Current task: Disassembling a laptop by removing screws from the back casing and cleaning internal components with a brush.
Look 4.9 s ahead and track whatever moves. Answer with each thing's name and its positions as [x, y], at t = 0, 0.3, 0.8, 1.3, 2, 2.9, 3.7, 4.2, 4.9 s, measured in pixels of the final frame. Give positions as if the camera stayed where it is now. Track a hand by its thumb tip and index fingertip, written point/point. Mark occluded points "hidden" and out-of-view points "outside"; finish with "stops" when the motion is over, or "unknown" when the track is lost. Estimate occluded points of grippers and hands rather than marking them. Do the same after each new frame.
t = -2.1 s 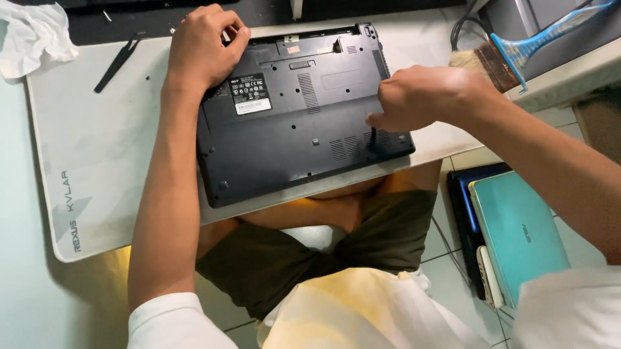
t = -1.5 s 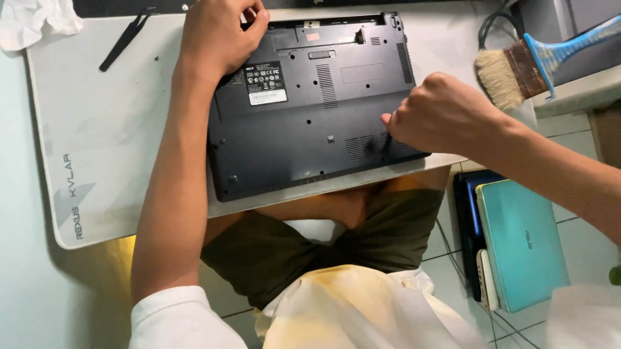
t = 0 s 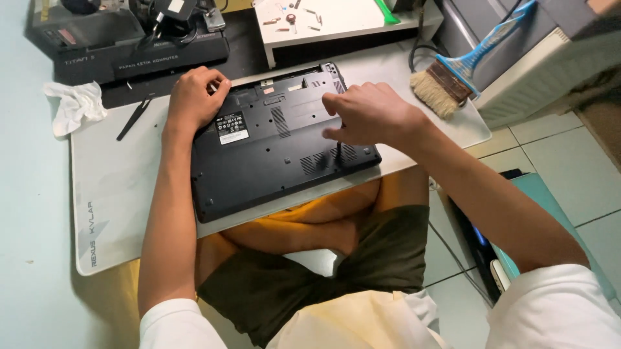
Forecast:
orange and black screwdriver: [343, 126] [343, 130] [342, 132] [344, 126] [344, 129] [339, 130] [341, 134] [358, 136] [404, 111]
left hand: [227, 84]/[224, 90] [224, 86]/[222, 92] [226, 85]/[225, 93] [227, 79]/[225, 87] [228, 82]/[227, 90] [332, 170]/[336, 128] [331, 163]/[331, 120] [317, 141]/[306, 100] [315, 134]/[309, 103]
right hand: [328, 132]/[335, 115] [340, 137]/[326, 121] [328, 124]/[353, 121] [343, 138]/[329, 117] [328, 126]/[348, 120] [326, 122]/[357, 121] [337, 134]/[349, 123] [362, 151]/[346, 140] [403, 123]/[400, 103]

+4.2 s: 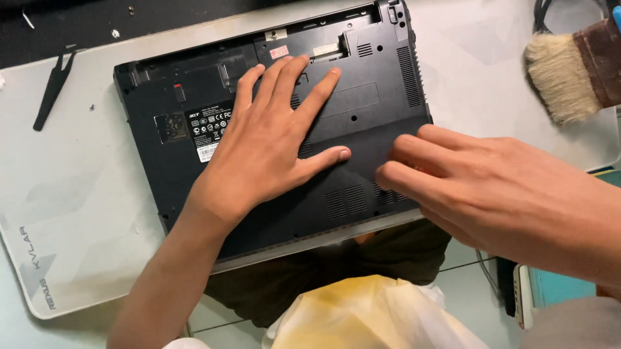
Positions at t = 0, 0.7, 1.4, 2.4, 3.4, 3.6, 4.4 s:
orange and black screwdriver: [423, 170] [514, 99] [430, 102] [372, 132] [415, 191] [481, 182] [506, 209]
left hand: [344, 148]/[333, 67] [343, 138]/[339, 72] [342, 141]/[332, 76] [330, 162]/[327, 104] [309, 113]/[306, 100] [310, 114]/[309, 103] [318, 120]/[317, 108]
right hand: [424, 199]/[399, 175] [503, 119]/[514, 82] [418, 108]/[423, 98] [373, 136]/[382, 120] [397, 190]/[407, 181] [467, 182]/[480, 179] [494, 215]/[504, 207]

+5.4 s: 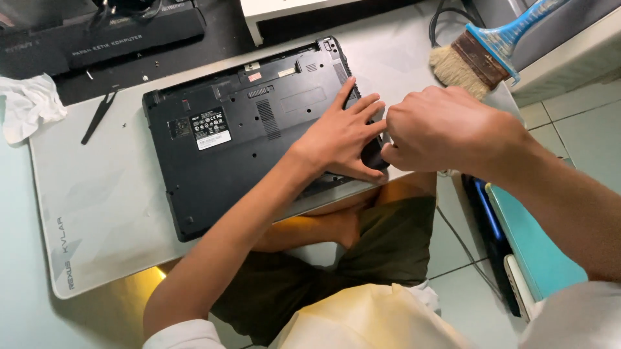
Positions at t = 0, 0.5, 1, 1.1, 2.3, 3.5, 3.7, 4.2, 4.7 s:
orange and black screwdriver: [390, 145] [396, 146] [388, 144] hidden hidden [399, 128] [404, 129] stops
left hand: [380, 177]/[384, 120] [374, 173]/[374, 122] [375, 175]/[369, 128] [374, 174]/[370, 126] [376, 166]/[375, 124] [378, 136]/[367, 120] stops
right hand: [403, 146]/[431, 144] [404, 148]/[416, 141] [374, 139]/[423, 151] [403, 147]/[409, 148] [374, 143]/[394, 118] [388, 132]/[407, 123] [385, 140]/[407, 124] [384, 142]/[404, 125] [389, 149]/[396, 127]

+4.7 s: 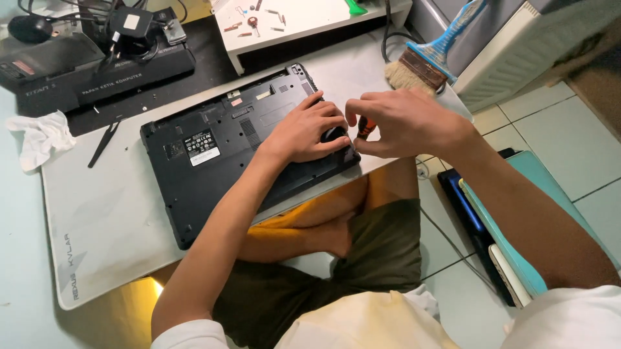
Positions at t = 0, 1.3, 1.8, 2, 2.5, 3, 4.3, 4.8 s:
orange and black screwdriver: [365, 127] [325, 145] [343, 122] [354, 89] [307, 53] [275, 111] [334, 41] [321, 53]
left hand: [349, 140]/[341, 132] [348, 143]/[337, 131] [345, 143]/[342, 132] [345, 135]/[347, 132] [245, 105]/[246, 111] [223, 140]/[222, 142] [148, 146]/[144, 149] [319, 110]/[303, 86]
right hand: [356, 142]/[360, 124] [354, 156]/[348, 124] [349, 139]/[347, 127] [347, 114]/[349, 97] [299, 71]/[298, 57] [279, 130]/[269, 117] [323, 40]/[335, 8] [309, 60]/[315, 30]

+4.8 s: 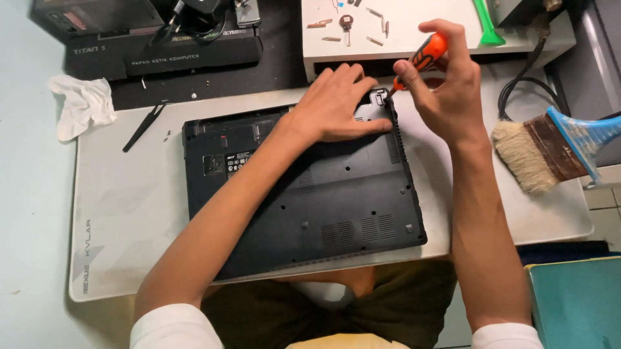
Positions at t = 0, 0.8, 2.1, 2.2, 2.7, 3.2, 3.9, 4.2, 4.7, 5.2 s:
orange and black screwdriver: [419, 61] [421, 47] [408, 48] [407, 51] [410, 56] [459, 166] [415, 189] [415, 194] [368, 166] [351, 166]
left hand: [387, 126]/[374, 84] [393, 131]/[380, 84] [388, 125]/[376, 79] [388, 125]/[376, 79] [386, 125]/[377, 82] [384, 132]/[374, 91] [386, 133]/[374, 93] [385, 127]/[373, 94] [377, 123]/[372, 95] [371, 125]/[373, 96]
right hand: [397, 65]/[423, 28] [415, 64]/[426, 46] [403, 65]/[407, 52] [403, 66]/[411, 54] [406, 77]/[419, 54] [445, 178]/[453, 168] [400, 188]/[433, 185] [414, 204]/[418, 197] [360, 174]/[360, 162] [350, 167]/[389, 177]

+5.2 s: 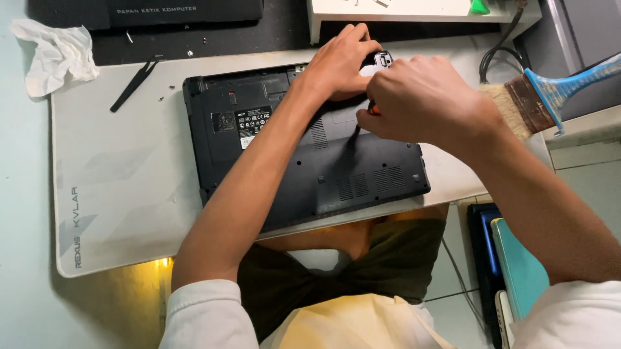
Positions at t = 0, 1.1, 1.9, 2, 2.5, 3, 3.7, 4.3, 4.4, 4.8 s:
orange and black screwdriver: [374, 109] [325, 150] [305, 157] [326, 131] [320, 105] [301, 107] [328, 101] [319, 106] [311, 110] [336, 108]
left hand: [378, 80]/[378, 51] [354, 64]/[340, 57] [352, 63]/[338, 55] [348, 63]/[338, 55] [332, 65]/[340, 57] [330, 59]/[335, 66] [337, 60]/[330, 56] [335, 53]/[328, 50] [334, 52]/[329, 51] [261, 30]/[268, 34]
right hand: [372, 110]/[411, 116] [318, 153]/[326, 149] [305, 149]/[313, 147] [318, 142]/[337, 127] [316, 114]/[329, 101] [310, 103]/[309, 101] [331, 101]/[344, 95] [313, 103]/[342, 98] [315, 105]/[317, 99] [327, 116]/[340, 105]

